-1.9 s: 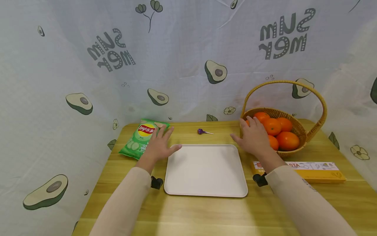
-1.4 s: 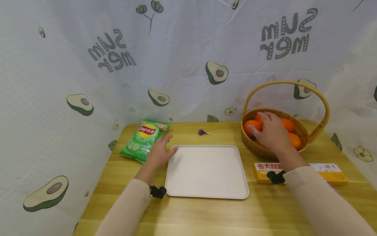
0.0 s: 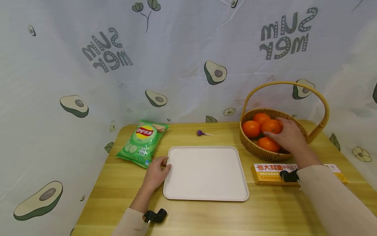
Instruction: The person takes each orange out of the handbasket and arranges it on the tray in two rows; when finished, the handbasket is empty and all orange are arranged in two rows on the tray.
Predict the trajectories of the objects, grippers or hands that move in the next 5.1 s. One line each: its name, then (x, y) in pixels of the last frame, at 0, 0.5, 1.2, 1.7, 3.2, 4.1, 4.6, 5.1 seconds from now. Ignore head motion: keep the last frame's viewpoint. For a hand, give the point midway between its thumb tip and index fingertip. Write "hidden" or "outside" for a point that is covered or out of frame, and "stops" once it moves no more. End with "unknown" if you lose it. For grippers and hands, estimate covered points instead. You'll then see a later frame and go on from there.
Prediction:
orange: (272, 127) (270, 127) (270, 127) (270, 121) (179, 150) (174, 150) stops
right hand: (280, 125) (277, 126) (278, 125) (275, 118) (184, 149) (178, 147) (182, 142) (216, 135)

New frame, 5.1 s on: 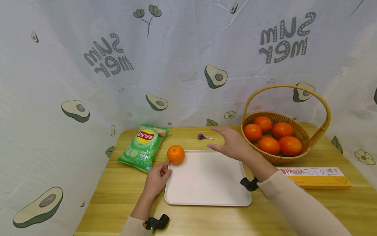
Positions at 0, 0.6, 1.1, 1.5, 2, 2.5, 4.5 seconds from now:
orange: (269, 146) (269, 146) (269, 146) (269, 146) (267, 144) (268, 144) (256, 134)
right hand: (217, 138) (262, 138) (275, 143) (275, 144) (274, 143) (273, 145) (266, 136)

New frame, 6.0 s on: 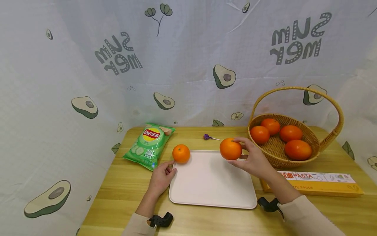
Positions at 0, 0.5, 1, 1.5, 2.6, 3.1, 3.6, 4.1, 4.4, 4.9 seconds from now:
orange: (231, 149) (219, 153) (211, 154) stops
right hand: (239, 152) (226, 155) (217, 151) (214, 153) (215, 151) (225, 148) (249, 147) (279, 148) (291, 148) (297, 149)

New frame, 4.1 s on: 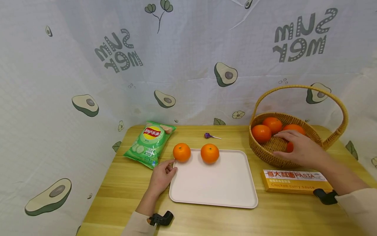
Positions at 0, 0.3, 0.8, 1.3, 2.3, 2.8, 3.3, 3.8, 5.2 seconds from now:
orange: (291, 147) (291, 147) (291, 147) (296, 147) (296, 147) (293, 144) (275, 135) (254, 135) (232, 150)
right hand: (281, 147) (294, 148) (299, 149) (300, 151) (304, 151) (300, 146) (283, 136) (266, 131) (242, 147)

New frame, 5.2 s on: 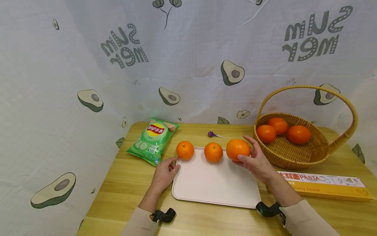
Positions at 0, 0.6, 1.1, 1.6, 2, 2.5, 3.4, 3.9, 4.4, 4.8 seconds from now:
right hand: (248, 148) (247, 146) (247, 150) (247, 150) (247, 150) (252, 146) (271, 133) stops

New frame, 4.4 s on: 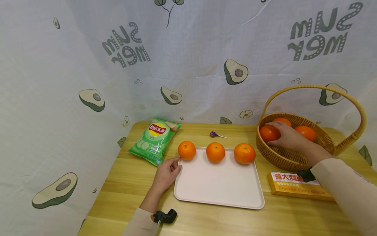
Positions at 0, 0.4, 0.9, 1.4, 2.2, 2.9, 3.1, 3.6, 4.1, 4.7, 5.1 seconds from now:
orange: (270, 133) (269, 133) (269, 133) (270, 134) (273, 128) (254, 139) (242, 146) (208, 166) (186, 185) (183, 186) (184, 187)
right hand: (275, 134) (274, 134) (276, 134) (277, 133) (283, 128) (265, 138) (253, 146) (218, 167) (193, 186) (190, 189) (190, 188)

